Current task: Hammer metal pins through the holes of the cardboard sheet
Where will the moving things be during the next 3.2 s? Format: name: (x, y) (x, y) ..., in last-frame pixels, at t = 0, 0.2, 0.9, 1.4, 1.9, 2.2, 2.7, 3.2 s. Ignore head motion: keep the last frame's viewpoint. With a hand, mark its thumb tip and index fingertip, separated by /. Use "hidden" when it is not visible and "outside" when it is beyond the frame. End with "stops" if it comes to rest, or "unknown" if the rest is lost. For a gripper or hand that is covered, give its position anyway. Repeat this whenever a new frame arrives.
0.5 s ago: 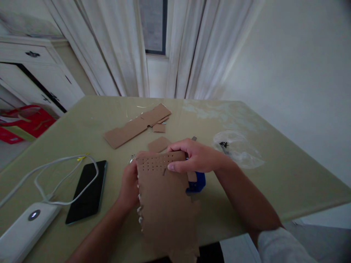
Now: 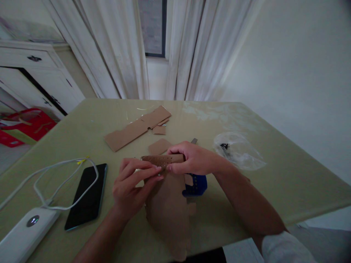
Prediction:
perforated cardboard sheet: (167, 201) (165, 204) (168, 206) (167, 203) (166, 194) (167, 195) (171, 187) (174, 181)
left hand: (160, 173)/(159, 171) (160, 174)/(162, 175) (153, 177)/(155, 183) (153, 175)/(154, 181) (152, 174)/(157, 176) (152, 176)/(156, 180) (140, 174)/(143, 177) (132, 154)/(129, 153)
right hand: (168, 171)/(169, 168) (168, 175)/(169, 170) (166, 180)/(174, 173) (165, 180)/(174, 173) (164, 174)/(172, 169) (165, 179)/(172, 171) (169, 171)/(175, 166) (178, 156)/(183, 154)

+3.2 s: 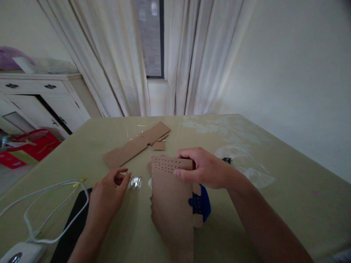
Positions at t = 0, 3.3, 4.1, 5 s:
perforated cardboard sheet: (173, 205) (154, 234) (159, 221) (170, 200)
left hand: (130, 173)/(127, 172) (128, 183)/(145, 185) (151, 192)/(154, 195) (128, 177)/(128, 177)
right hand: (176, 175)/(181, 172) (161, 190)/(163, 179) (161, 186)/(162, 180) (174, 168)/(175, 163)

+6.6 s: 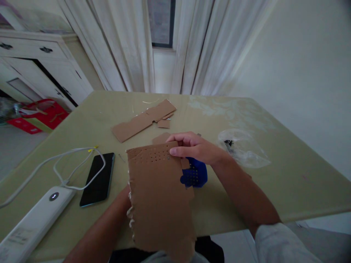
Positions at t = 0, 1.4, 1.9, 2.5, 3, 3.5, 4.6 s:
perforated cardboard sheet: (160, 199) (155, 204) (167, 192) (165, 190) (191, 185) (192, 186) (195, 190)
right hand: (168, 154)/(167, 151) (161, 158)/(163, 157) (168, 154)/(168, 151) (163, 159)/(164, 157) (188, 138)/(189, 142) (195, 146)/(194, 150) (196, 152)/(197, 153)

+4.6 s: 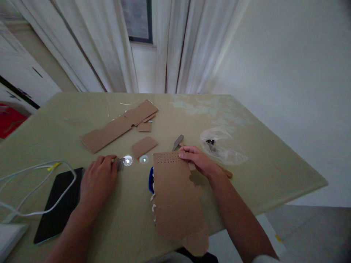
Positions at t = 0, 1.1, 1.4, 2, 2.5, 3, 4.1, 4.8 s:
thin metal pin: hidden hidden hidden (147, 159) (155, 164) (158, 165) stops
left hand: (116, 161)/(116, 158) (107, 163)/(111, 159) (111, 162)/(110, 165) (144, 154)/(143, 151) (150, 163)/(152, 162) (153, 166)/(156, 164) stops
right hand: (178, 156)/(179, 156) (174, 161)/(176, 156) (174, 161)/(176, 157) (174, 159)/(175, 156) (173, 161)/(175, 159) stops

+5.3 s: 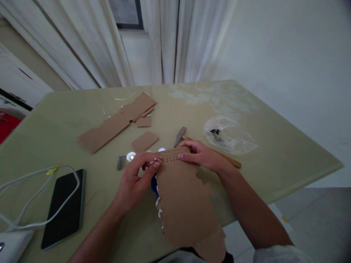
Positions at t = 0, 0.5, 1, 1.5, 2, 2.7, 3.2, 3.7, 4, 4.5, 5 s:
right hand: (176, 157)/(177, 154) (176, 157)/(178, 154) (176, 157)/(178, 154) (176, 157)/(178, 154) (176, 158)/(178, 155) (188, 141)/(192, 138) (194, 135)/(194, 137) (181, 151)/(193, 156) (178, 153)/(193, 159) (177, 149)/(193, 156) (175, 150)/(190, 159)

